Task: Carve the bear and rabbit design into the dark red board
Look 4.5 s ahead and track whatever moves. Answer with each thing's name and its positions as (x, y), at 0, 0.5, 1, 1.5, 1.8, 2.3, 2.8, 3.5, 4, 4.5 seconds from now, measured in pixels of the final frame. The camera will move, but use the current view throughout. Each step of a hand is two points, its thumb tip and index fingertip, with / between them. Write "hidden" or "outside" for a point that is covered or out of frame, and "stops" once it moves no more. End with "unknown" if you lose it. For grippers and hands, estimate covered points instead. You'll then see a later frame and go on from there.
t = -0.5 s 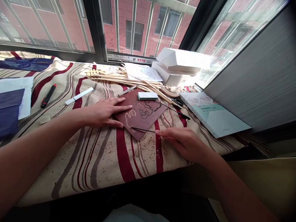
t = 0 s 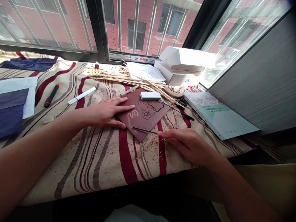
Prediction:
thin metal file with black handle: (156, 133) (154, 136) (153, 140) (147, 142) (147, 143) (148, 143) (143, 140) (157, 149) (152, 143) (165, 140)
right hand: (168, 137)/(157, 137) (168, 143)/(155, 141) (169, 149)/(152, 144) (164, 155)/(148, 145) (164, 157)/(148, 147) (162, 157)/(147, 147) (159, 159)/(144, 146) (175, 161)/(158, 153) (171, 158)/(154, 150) (177, 151)/(162, 145)

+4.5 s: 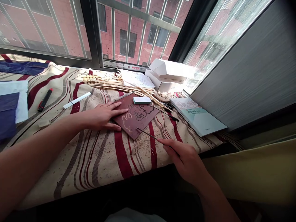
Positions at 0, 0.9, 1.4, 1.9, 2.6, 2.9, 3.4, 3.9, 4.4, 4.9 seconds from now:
thin metal file with black handle: (156, 138) hidden hidden (144, 146) (146, 142) (144, 137) (146, 137) (146, 137) (144, 138) (137, 138)

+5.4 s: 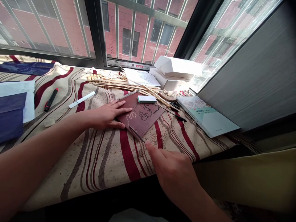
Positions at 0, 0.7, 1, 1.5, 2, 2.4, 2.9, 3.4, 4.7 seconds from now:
thin metal file with black handle: (144, 142) (144, 144) (147, 146) (146, 146) (146, 144) (145, 142) (153, 140) (142, 140) (141, 141)
right hand: (160, 153)/(147, 144) (158, 155)/(146, 146) (159, 155)/(146, 146) (158, 154)/(145, 145) (158, 154)/(145, 145) (158, 155)/(147, 146) (158, 147)/(151, 135) (155, 153)/(143, 141) (157, 158)/(141, 142)

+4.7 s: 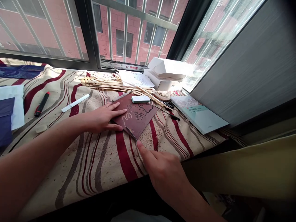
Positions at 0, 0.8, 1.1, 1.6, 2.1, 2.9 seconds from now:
thin metal file with black handle: (136, 141) (152, 114) stops
silver metal carving knife: (122, 96) (122, 96) (118, 98) (124, 94) (121, 105) (118, 104)
left hand: (123, 128)/(124, 110) (126, 123)/(125, 111) (126, 125)/(127, 113) (119, 125)/(127, 114) (118, 124)/(121, 123) (118, 123)/(120, 122)
right hand: (152, 156)/(137, 141) (133, 99)/(129, 100) (109, 91)/(109, 90) (116, 90)/(118, 87) (103, 96)/(110, 97) (110, 98)/(111, 101)

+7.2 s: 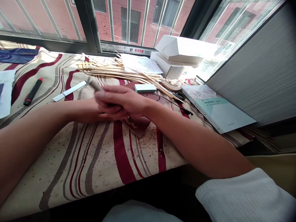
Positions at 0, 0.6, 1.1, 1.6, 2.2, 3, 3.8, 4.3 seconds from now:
thin metal file with black handle: hidden hidden (160, 108) (164, 111) (151, 133) (145, 135) (143, 139) (138, 137)
silver metal carving knife: (107, 99) (120, 83) (126, 85) stops
left hand: (120, 114)/(121, 109) (129, 114)/(131, 104) (132, 120)/(131, 101) (122, 116)/(124, 102) (120, 121)/(125, 101) (120, 118)/(126, 101) stops
right hand: (83, 94)/(105, 101) (118, 86)/(114, 88) (156, 90)/(148, 85) (170, 116)/(163, 116) (173, 140)/(152, 130) (172, 155)/(144, 134) (166, 162)/(142, 138) (160, 163)/(138, 135)

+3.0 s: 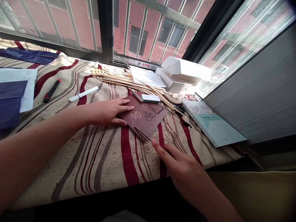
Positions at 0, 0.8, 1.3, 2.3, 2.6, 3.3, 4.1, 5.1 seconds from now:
thin metal file with black handle: (150, 141) (149, 144) (145, 142) (140, 133) (151, 140) (159, 146) (163, 142) hidden
left hand: (127, 123)/(133, 108) (128, 123)/(132, 108) (128, 123)/(132, 108) (128, 123)/(132, 108) (129, 123)/(132, 108) (129, 123)/(132, 108) (128, 122)/(132, 107) (143, 150)/(152, 138)
right hand: (174, 163)/(149, 140) (169, 167)/(148, 144) (163, 168)/(144, 141) (155, 165)/(140, 137) (172, 158)/(151, 141) (178, 161)/(157, 145) (184, 156)/(161, 143) (142, 96)/(141, 94)

